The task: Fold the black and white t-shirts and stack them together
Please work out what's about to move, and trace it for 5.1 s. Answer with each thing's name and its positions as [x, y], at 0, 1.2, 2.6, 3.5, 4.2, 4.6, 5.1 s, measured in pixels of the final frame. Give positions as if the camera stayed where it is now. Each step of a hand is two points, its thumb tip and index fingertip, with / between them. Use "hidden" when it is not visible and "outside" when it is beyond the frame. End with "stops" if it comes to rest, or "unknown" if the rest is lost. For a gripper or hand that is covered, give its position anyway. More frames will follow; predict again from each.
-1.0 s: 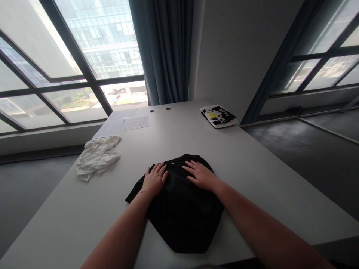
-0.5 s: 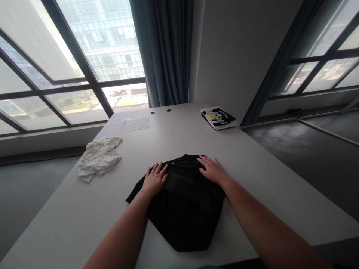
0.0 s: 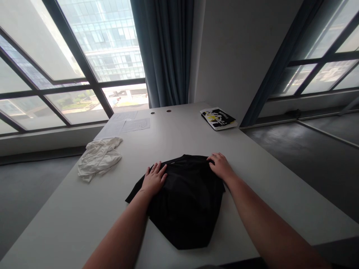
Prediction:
black Nike t-shirt: [182, 197] [178, 190] [175, 179] [183, 175] [182, 173] [177, 173] [175, 162]
right hand: [211, 162]/[208, 159] [216, 163]/[212, 155] [184, 161]/[185, 152] [195, 157]/[196, 149] [195, 156]/[196, 149] [188, 160]/[188, 151] [196, 144]/[191, 142]

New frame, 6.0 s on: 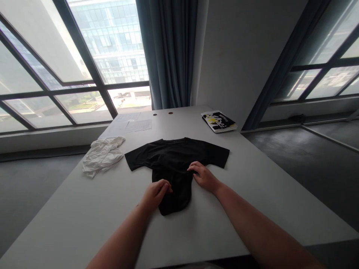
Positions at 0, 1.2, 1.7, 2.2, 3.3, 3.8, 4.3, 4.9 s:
black Nike t-shirt: [174, 169] [176, 172] [176, 153] [173, 162] [179, 183] [174, 185] [173, 186] [177, 188]
left hand: [167, 184]/[171, 188] [158, 175]/[156, 168] [158, 158]/[155, 150] [159, 185]/[161, 174] [157, 213]/[161, 196] [130, 222]/[125, 215] [118, 229]/[115, 225] [155, 202]/[154, 193]
right hand: [195, 175]/[187, 172] [207, 167]/[205, 169] [202, 153]/[199, 154] [193, 169]/[190, 162] [233, 202]/[229, 197] [212, 215]/[205, 198] [205, 216]/[200, 198] [196, 202]/[196, 184]

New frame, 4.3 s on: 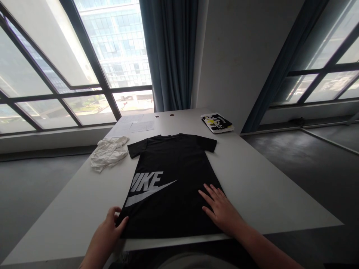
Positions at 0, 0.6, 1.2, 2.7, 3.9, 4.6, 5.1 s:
left hand: [124, 215]/[121, 213] [157, 192]/[157, 185] [157, 198]/[157, 186] [138, 155]/[136, 153] stops
right hand: [203, 206]/[198, 190] [195, 194]/[195, 178] [199, 191]/[200, 177] [215, 149]/[219, 149] [201, 147]/[194, 140] [193, 154]/[191, 147] [198, 143]/[195, 138]

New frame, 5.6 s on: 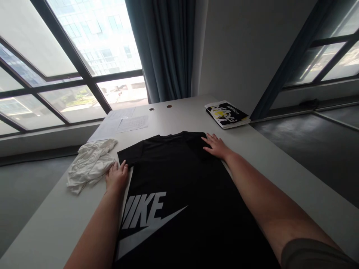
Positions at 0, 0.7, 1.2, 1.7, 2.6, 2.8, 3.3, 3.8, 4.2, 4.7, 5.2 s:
left hand: [126, 165]/[125, 160] [126, 164]/[125, 158] [129, 159]/[121, 158] [130, 149]/[128, 146] [146, 171]/[144, 159] [136, 170]/[136, 161] [128, 169]/[130, 165] [131, 166]/[132, 167] [154, 152]/[151, 147] [149, 146]/[144, 142] [149, 147]/[144, 143]
right hand: [204, 147]/[202, 138] [210, 171]/[205, 159] [210, 169]/[204, 160] [213, 166]/[206, 160] [212, 169]/[205, 164] [210, 172]/[203, 165] stops

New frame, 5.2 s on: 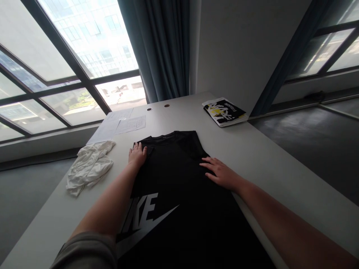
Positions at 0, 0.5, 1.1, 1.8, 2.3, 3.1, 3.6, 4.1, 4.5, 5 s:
black Nike t-shirt: [177, 193] [177, 195] [178, 192] [176, 202] [175, 204] [177, 192] [176, 196] [184, 191] [183, 188] [185, 186]
left hand: [146, 149]/[141, 145] [134, 198]/[133, 182] [133, 197]/[133, 183] [109, 256]/[109, 251] [114, 236]/[114, 229] [108, 262]/[111, 256] outside outside/[156, 266] [157, 247]/[161, 218] [163, 247]/[169, 224]
right hand: [206, 174]/[199, 165] [205, 174]/[198, 166] [210, 177]/[204, 165] [225, 206]/[217, 189] [169, 178]/[167, 179] [136, 149]/[136, 145] [144, 135]/[145, 137] [163, 142]/[164, 138] [162, 141]/[163, 136] [175, 131]/[175, 130]

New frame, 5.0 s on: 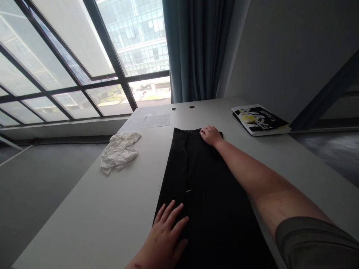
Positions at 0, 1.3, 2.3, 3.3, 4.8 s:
black Nike t-shirt: [202, 190] [196, 191] [191, 189] [189, 181] [193, 179]
left hand: [181, 241]/[190, 220] [252, 268]/[259, 266] [199, 256]/[205, 224] [184, 240]/[198, 237] [174, 192]/[174, 185]
right hand: [200, 133]/[200, 132] [215, 127]/[214, 132] [192, 138]/[190, 132] [226, 239]/[208, 232] [214, 188]/[214, 186]

